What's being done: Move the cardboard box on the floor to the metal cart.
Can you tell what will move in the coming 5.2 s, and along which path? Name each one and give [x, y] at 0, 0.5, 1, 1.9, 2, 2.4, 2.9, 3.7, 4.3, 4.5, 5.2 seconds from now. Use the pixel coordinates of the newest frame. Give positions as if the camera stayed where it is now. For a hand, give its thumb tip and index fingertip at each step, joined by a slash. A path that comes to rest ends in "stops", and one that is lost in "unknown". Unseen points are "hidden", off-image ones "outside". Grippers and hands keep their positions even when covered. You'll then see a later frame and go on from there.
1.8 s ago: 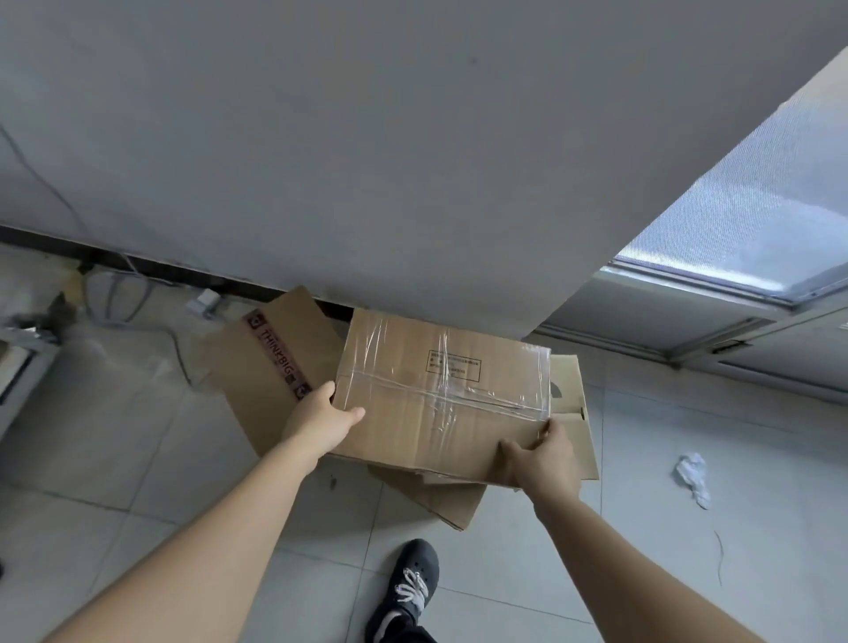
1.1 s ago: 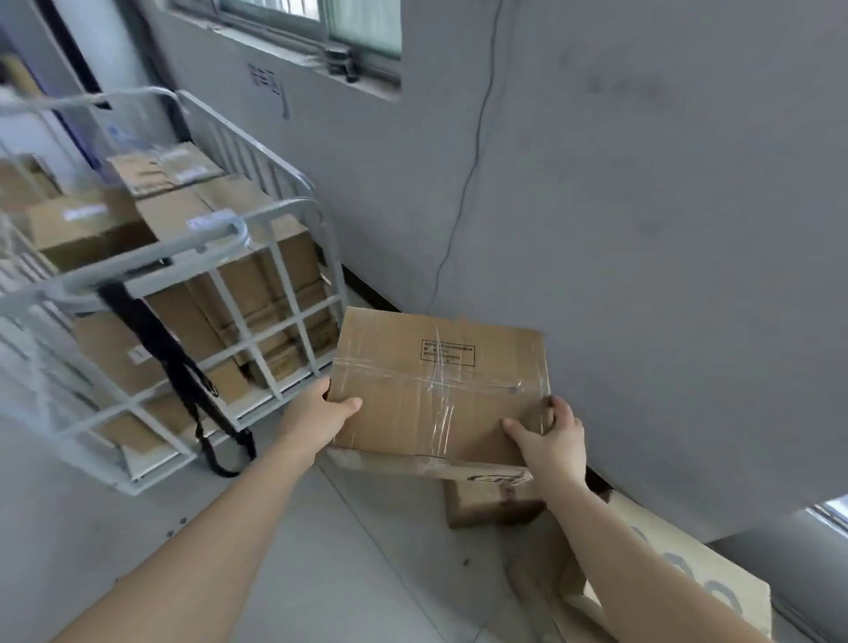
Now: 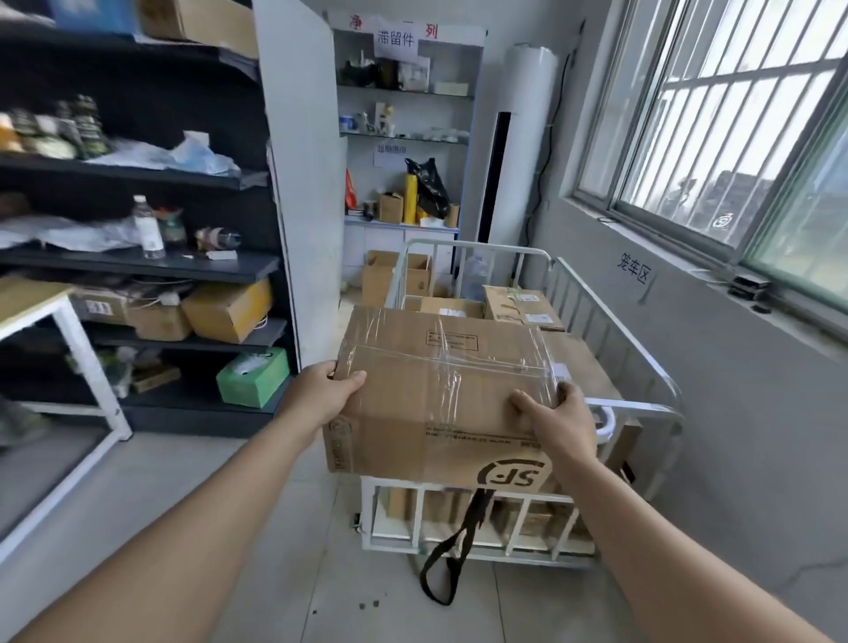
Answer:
clear-taped SF cardboard box: [441, 395] [367, 320] [374, 266] [418, 228] [428, 228] [445, 244] [446, 269] [449, 281] [450, 278] [450, 277] [444, 267]
left hand: [363, 371]/[358, 378] [307, 296]/[304, 304] [332, 249]/[332, 255] [397, 218]/[398, 221] [408, 220]/[407, 223] [425, 246]/[424, 246] [431, 271]/[428, 273] [438, 282]/[445, 272] [441, 281]/[443, 270] [441, 280]/[443, 270] [448, 265]/[455, 262]
right hand: [511, 390]/[543, 384] [415, 315]/[447, 318] [408, 264]/[432, 268] [442, 235]/[461, 240] [450, 234]/[469, 240] [465, 248]/[483, 251] [464, 276]/[479, 279] [462, 292]/[467, 307] [464, 291]/[471, 295] [465, 290]/[472, 295] [461, 276]/[473, 281]

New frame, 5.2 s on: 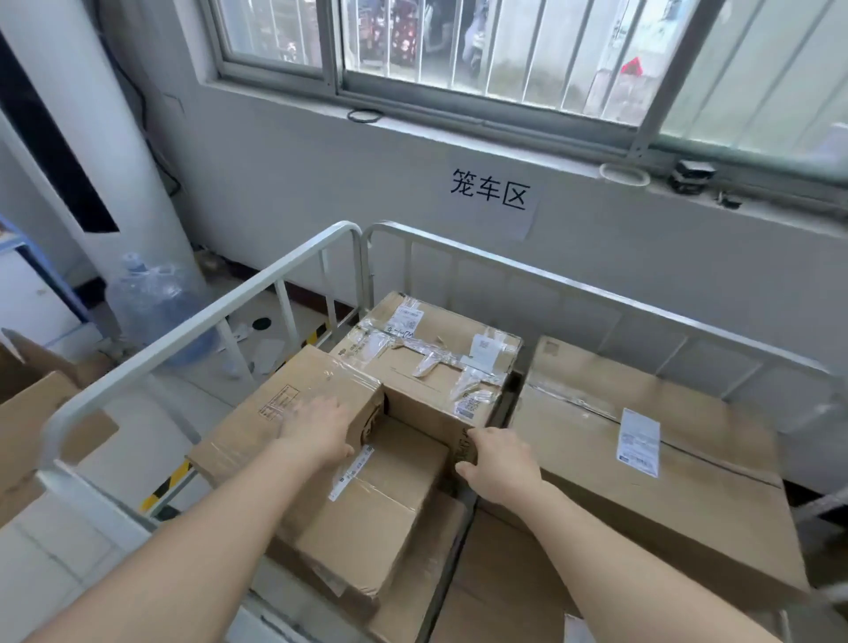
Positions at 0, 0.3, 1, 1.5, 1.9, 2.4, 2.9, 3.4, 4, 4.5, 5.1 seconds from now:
left hand: [356, 443]/[342, 412] [471, 453]/[465, 415] outside outside outside outside outside outside outside outside outside
right hand: [457, 457]/[470, 433] [616, 504]/[624, 469] outside unknown

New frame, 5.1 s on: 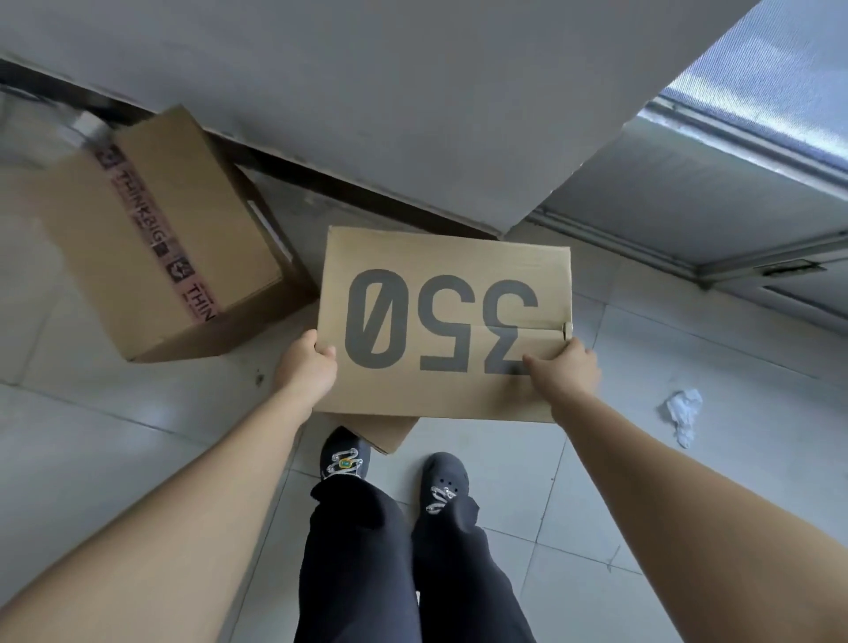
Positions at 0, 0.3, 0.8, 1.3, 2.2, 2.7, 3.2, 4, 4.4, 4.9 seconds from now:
tan shoebox marked 350: [444, 325] [414, 343] [130, 434] hidden hidden hidden hidden hidden hidden hidden
left hand: [324, 345]/[323, 340] [253, 370]/[248, 347] outside unknown
right hand: [526, 353]/[561, 349] [532, 357]/[571, 342] [390, 370]/[447, 281] unknown

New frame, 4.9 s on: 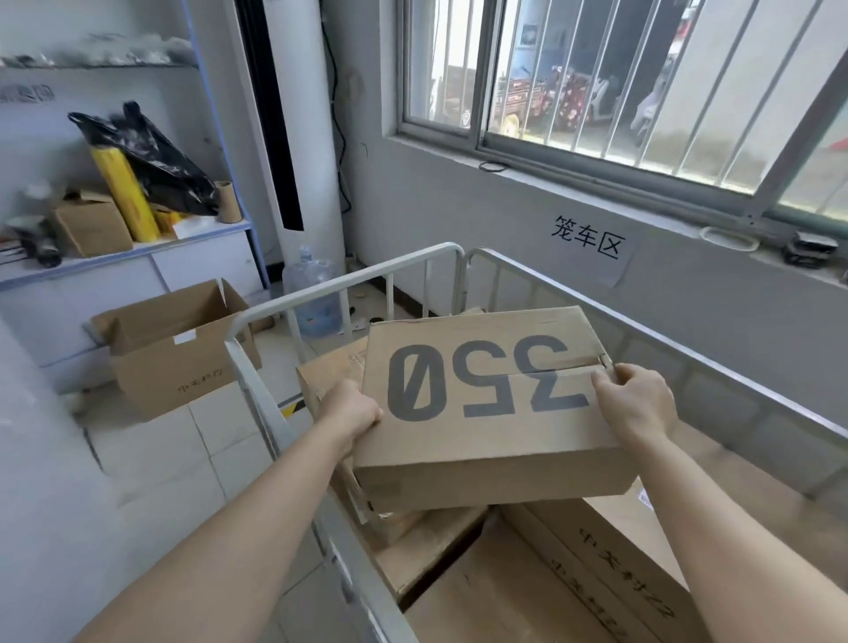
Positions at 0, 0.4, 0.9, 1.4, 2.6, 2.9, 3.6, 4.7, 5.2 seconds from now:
tan shoebox marked 350: [488, 402] [452, 408] [419, 408] [413, 415] [412, 408] [406, 406] [398, 400] [424, 429] hidden
left hand: [379, 414]/[374, 408] [380, 434]/[360, 432] [370, 466]/[353, 471] [368, 465]/[352, 474] [369, 420]/[358, 396] [368, 396]/[371, 371] [358, 394]/[376, 373] [631, 557]/[634, 533] outside
right hand: [601, 366]/[597, 383] [527, 385]/[531, 385] [491, 387]/[493, 381] [477, 404]/[482, 395] [438, 446]/[453, 425] [426, 448]/[455, 426] [423, 449]/[456, 428] outside outside

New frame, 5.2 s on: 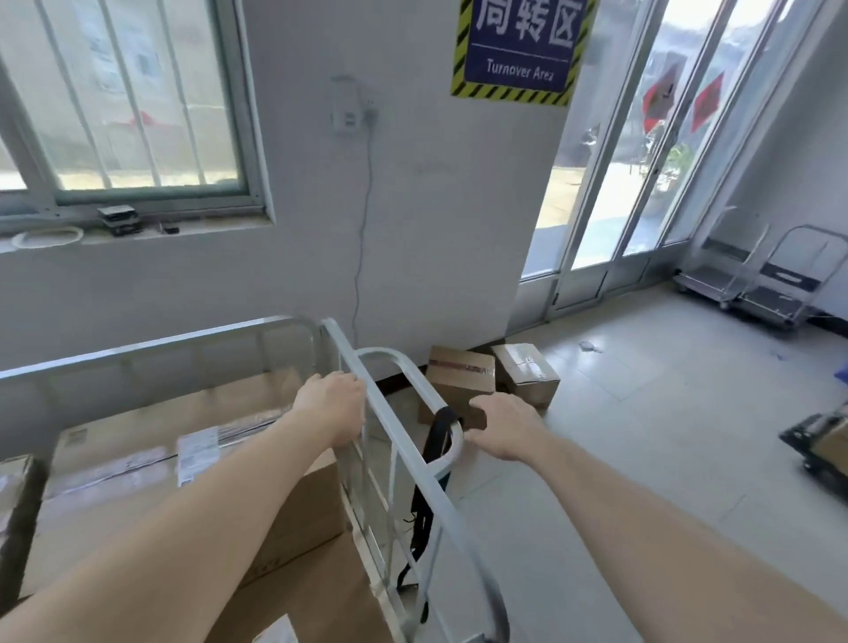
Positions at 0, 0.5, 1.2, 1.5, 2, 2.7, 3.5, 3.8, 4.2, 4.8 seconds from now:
cardboard box with pink THINKBIG tape: [458, 382] [458, 382] [458, 382] [458, 382] [458, 382] [458, 382] [461, 383] [461, 370] [460, 343] [499, 325]
left hand: [364, 405]/[360, 390] [519, 361]/[507, 342] [529, 312]/[518, 306] [518, 306]/[508, 303] [502, 313]/[494, 313] [476, 341]/[466, 345] [470, 382]/[459, 390] [468, 369]/[455, 374] [479, 342]/[469, 352] [547, 310]/[544, 335]
right hand: [467, 429]/[472, 408] [608, 380]/[607, 372] [595, 320]/[592, 314] [575, 308]/[572, 305] [547, 303]/[542, 302] [502, 321]/[496, 323] [473, 358]/[470, 356] [477, 345]/[472, 342] [476, 308]/[463, 304] [509, 277]/[484, 274]

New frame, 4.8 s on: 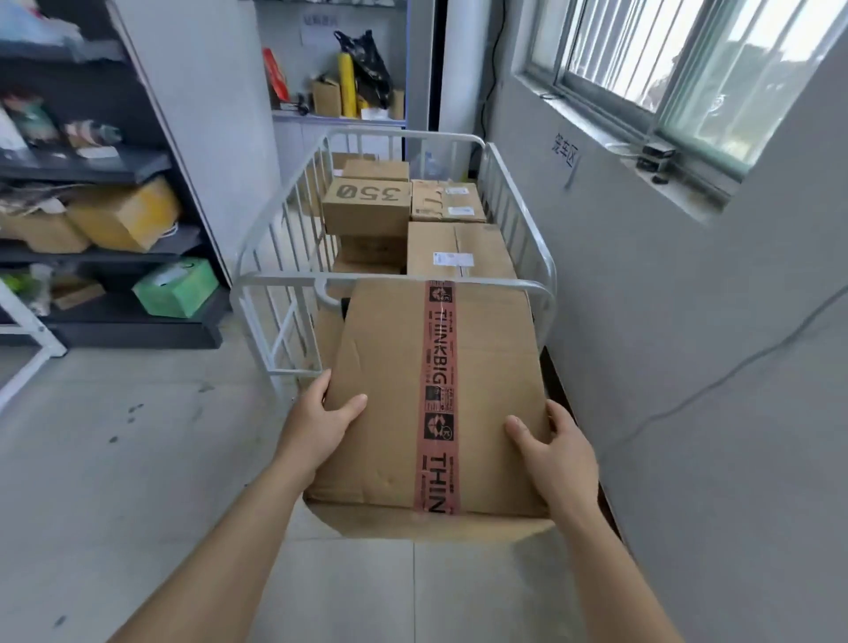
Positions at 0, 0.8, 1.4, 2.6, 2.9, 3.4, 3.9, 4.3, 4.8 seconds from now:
cardboard box with pink THINKBIG tape: [436, 402] [219, 267] [141, 170] [298, 123] [321, 134] [353, 183] [352, 205] [351, 229] [355, 263]
left hand: [367, 389]/[336, 365] [89, 181]/[97, 193] [24, 97]/[33, 101] [257, 66]/[263, 62] [286, 78]/[301, 81] [333, 137]/[341, 137] [337, 166]/[345, 163] [338, 190]/[350, 189] [346, 224]/[357, 223]
right hand: [510, 414]/[544, 394] [241, 193]/[277, 223] [139, 106]/[179, 131] [286, 94]/[304, 99] [297, 107]/[316, 111] [332, 160]/[341, 163] [326, 183]/[328, 188] [329, 211]/[331, 216] [338, 251]/[339, 259]

